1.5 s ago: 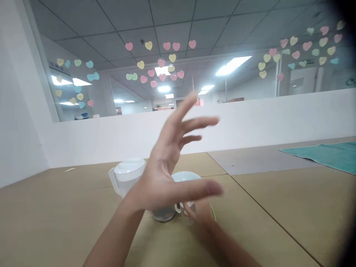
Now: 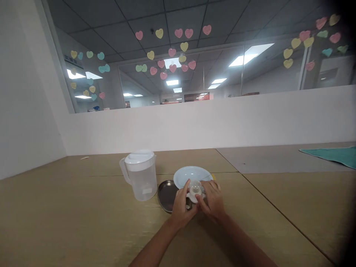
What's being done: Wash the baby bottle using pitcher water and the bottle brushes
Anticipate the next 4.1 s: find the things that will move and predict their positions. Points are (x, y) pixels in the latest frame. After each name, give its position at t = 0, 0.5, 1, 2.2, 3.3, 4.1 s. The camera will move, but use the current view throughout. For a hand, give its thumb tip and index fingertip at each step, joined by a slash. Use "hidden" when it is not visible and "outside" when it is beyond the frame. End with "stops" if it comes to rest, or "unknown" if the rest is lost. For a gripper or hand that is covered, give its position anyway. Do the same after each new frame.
baby bottle with white handles: (194, 205) (197, 205) (199, 210) (195, 206) (194, 207) (198, 205)
clear dome bottle cap: (195, 188) (198, 187) (210, 174) (187, 181) stops
white bottle collar ring: (195, 195) (197, 195) (199, 200) (196, 195) (194, 198) (217, 172)
clear silicone nipple: hidden hidden (199, 190) (195, 189) (189, 206) (217, 172)
left hand: (197, 204)/(188, 181) (201, 206)/(191, 182) (203, 213)/(197, 190) (198, 206)/(191, 185) (198, 204)/(196, 190) (201, 204)/(197, 188)
right hand: (197, 194)/(197, 186) (199, 191)/(199, 188) (210, 182)/(214, 171) (192, 195)/(195, 190) (194, 204)/(193, 194) (220, 171)/(217, 172)

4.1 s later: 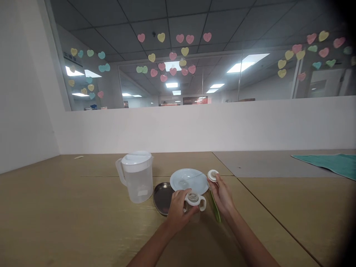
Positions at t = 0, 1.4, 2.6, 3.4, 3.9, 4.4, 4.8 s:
white bottle collar ring: (213, 175) (202, 184) (199, 182) (205, 177) (204, 181) (203, 188) (201, 189)
clear silicone nipple: (214, 175) hidden (200, 182) (200, 177) (182, 182) hidden hidden
left hand: (197, 207)/(193, 191) (196, 216)/(188, 189) (183, 193)/(185, 186) (203, 174)/(204, 171) (184, 180)/(182, 181) (151, 177)/(135, 174) (150, 177)/(125, 176)
right hand: (217, 174)/(213, 175) (201, 185)/(200, 181) (205, 183)/(203, 182) (205, 178)/(201, 173) (201, 184)/(205, 179) (200, 187)/(201, 186) (201, 189)/(202, 186)

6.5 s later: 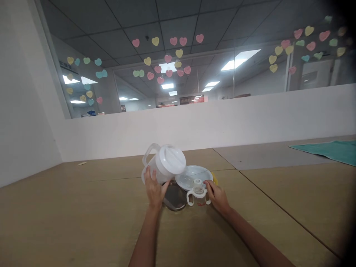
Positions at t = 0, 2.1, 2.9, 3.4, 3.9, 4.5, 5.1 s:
translucent plastic pitcher: (165, 165) (146, 175) stops
yellow sponge bottle brush: (216, 182) (218, 183) (212, 164) (205, 168) (204, 174) (205, 173) (199, 178)
bottle straw with white weight: hidden hidden (183, 170) (181, 169) (169, 169) (167, 182) (166, 193)
right hand: (206, 183)/(203, 183) (217, 182)/(219, 188) (220, 175)/(214, 166) (215, 179)/(208, 171) (216, 181)/(209, 175) (220, 181)/(211, 175) (217, 181)/(208, 179)

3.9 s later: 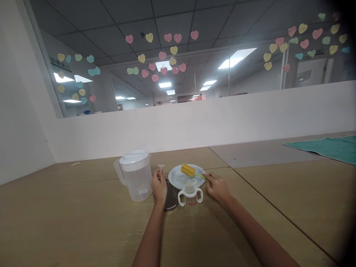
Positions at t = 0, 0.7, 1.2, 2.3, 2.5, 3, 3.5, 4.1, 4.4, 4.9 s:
clear dome bottle cap: (181, 180) (181, 180) hidden (177, 175) (180, 176) (163, 177) (165, 185) (165, 185) (165, 186) hidden
white bottle collar ring: (192, 182) (192, 182) (192, 182) (192, 182) (192, 182) (192, 182) (192, 182) (192, 182) (186, 179) (175, 176)
yellow sponge bottle brush: (197, 174) (198, 173) (192, 178) (193, 176) (193, 178) (199, 166) (199, 167) (201, 168) (201, 167) (197, 174)
bottle straw with white weight: (161, 169) (160, 183) (158, 194) (158, 194) (158, 194) (158, 194) (158, 194) (158, 194) (158, 194) hidden
left hand: (162, 171)/(163, 173) (167, 179)/(164, 175) (180, 181)/(180, 184) (173, 181)/(177, 166) (176, 181)/(182, 169) (160, 181)/(166, 171) (164, 191)/(168, 178) (176, 173)/(178, 170) (194, 184)/(193, 183) (176, 179)/(177, 177)
right hand: (209, 181)/(202, 175) (213, 181)/(205, 175) (210, 181)/(201, 179) (210, 182)/(202, 179) (207, 184)/(199, 180) (216, 176)/(208, 171) (215, 177)/(208, 171) (217, 176)/(210, 171) (218, 176)/(211, 171) (215, 178)/(208, 176)

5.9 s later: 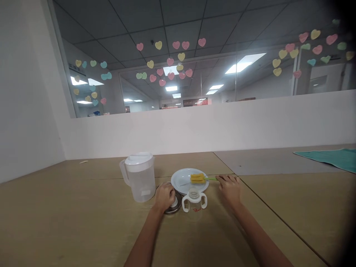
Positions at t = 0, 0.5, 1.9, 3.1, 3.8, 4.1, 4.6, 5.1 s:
white bottle collar ring: (174, 202) hidden (175, 204) (175, 204) (175, 204) (175, 204) (170, 195) (168, 198)
yellow sponge bottle brush: (206, 179) (199, 185) (205, 170) (200, 174) stops
left hand: (173, 192)/(175, 195) (179, 189)/(181, 191) (181, 180)/(183, 175) (167, 194)/(165, 193) (173, 198)/(175, 199) (175, 200)/(174, 200) (167, 189)/(166, 193) (165, 192)/(163, 195)
right hand: (224, 182)/(216, 178) (217, 187)/(208, 184) (219, 181)/(215, 178) (215, 181)/(214, 182) (216, 181)/(215, 183) stops

